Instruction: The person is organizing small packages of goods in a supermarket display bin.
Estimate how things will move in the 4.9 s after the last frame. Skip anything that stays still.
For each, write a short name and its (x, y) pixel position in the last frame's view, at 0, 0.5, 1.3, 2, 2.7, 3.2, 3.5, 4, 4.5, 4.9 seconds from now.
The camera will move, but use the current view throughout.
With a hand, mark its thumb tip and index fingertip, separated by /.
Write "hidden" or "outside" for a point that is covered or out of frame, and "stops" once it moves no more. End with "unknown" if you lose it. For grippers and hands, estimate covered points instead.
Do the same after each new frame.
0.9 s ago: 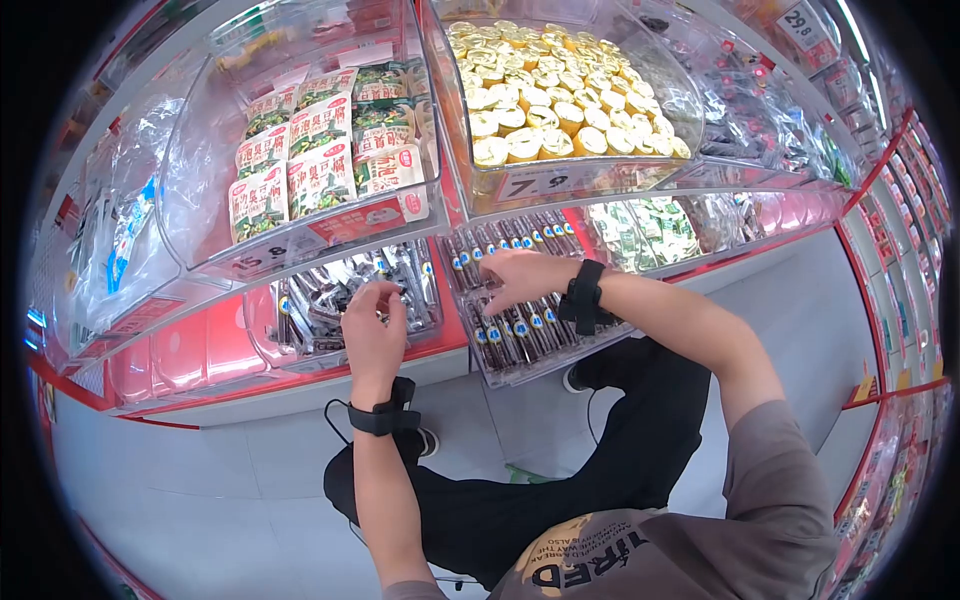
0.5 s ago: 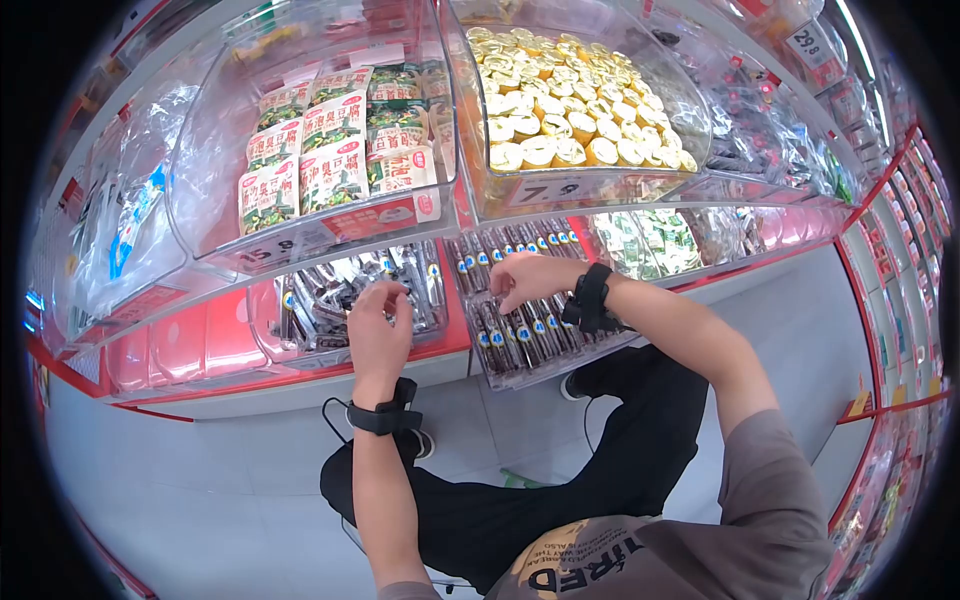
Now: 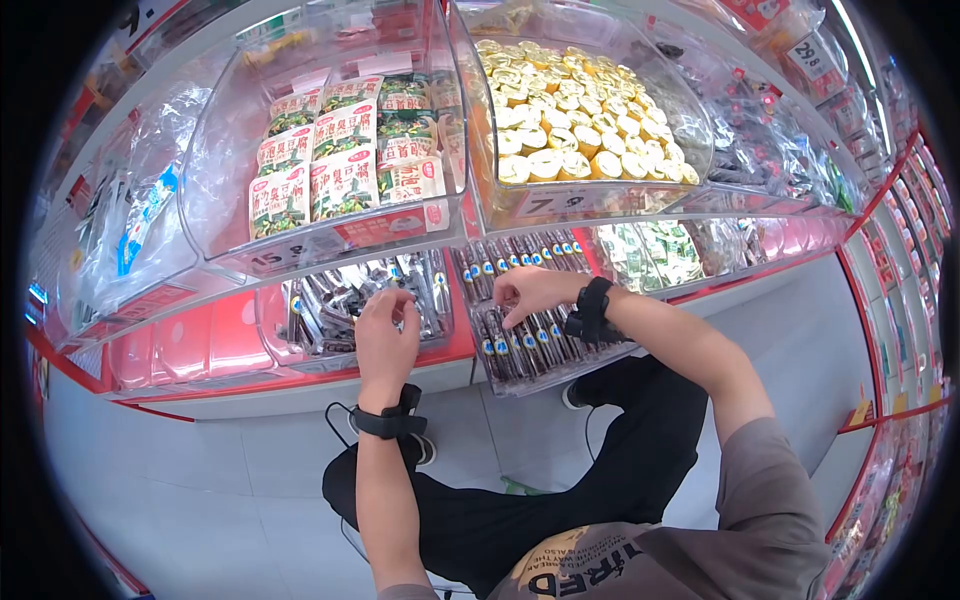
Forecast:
left hand: (407, 304)/(407, 298) (407, 306)/(408, 299) (410, 306)/(409, 299) (552, 382)/(547, 363) (558, 401)/(533, 381) (558, 395)/(532, 370) (555, 394)/(530, 364) (556, 393)/(533, 360) (566, 390)/(546, 342) (564, 390)/(549, 344)
right hand: (507, 326)/(501, 303) (505, 325)/(503, 304) (498, 309)/(507, 305) (507, 289)/(506, 295) (513, 303)/(509, 294) (516, 301)/(515, 293) (510, 305)/(508, 295) (532, 305)/(524, 297) (526, 288)/(519, 281) (526, 302)/(522, 298)

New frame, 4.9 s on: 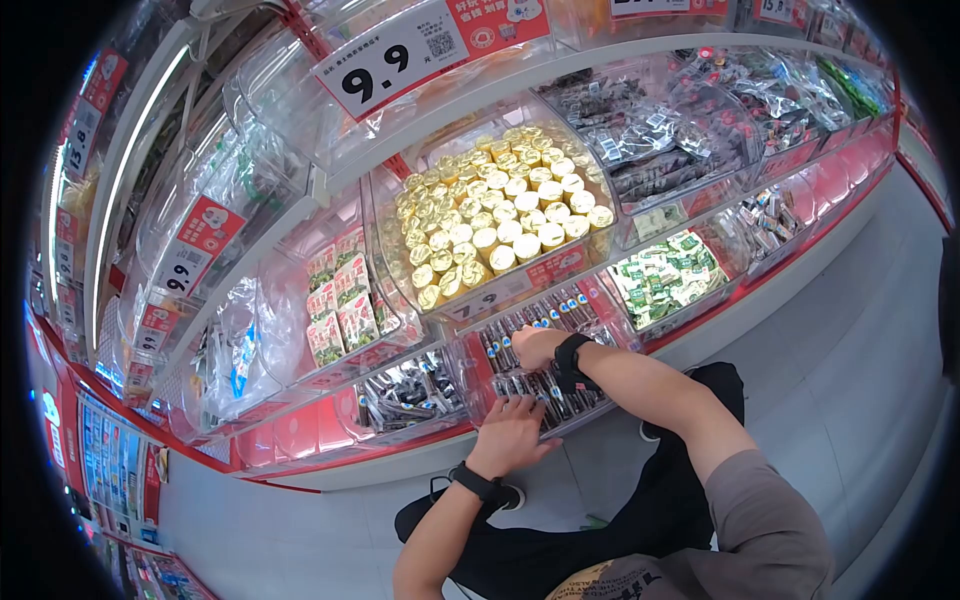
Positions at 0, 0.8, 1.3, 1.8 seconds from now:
dark brown snack stick in clear wrapper with blue label: hidden hidden (424, 373) (475, 391)
left hand: (557, 440)/(542, 402) (435, 399)/(422, 398) (435, 382)/(416, 381) (486, 426)/(472, 432)
right hand: (532, 367)/(533, 362) (521, 352)/(521, 349) (532, 410)/(530, 398) (528, 396)/(504, 381)

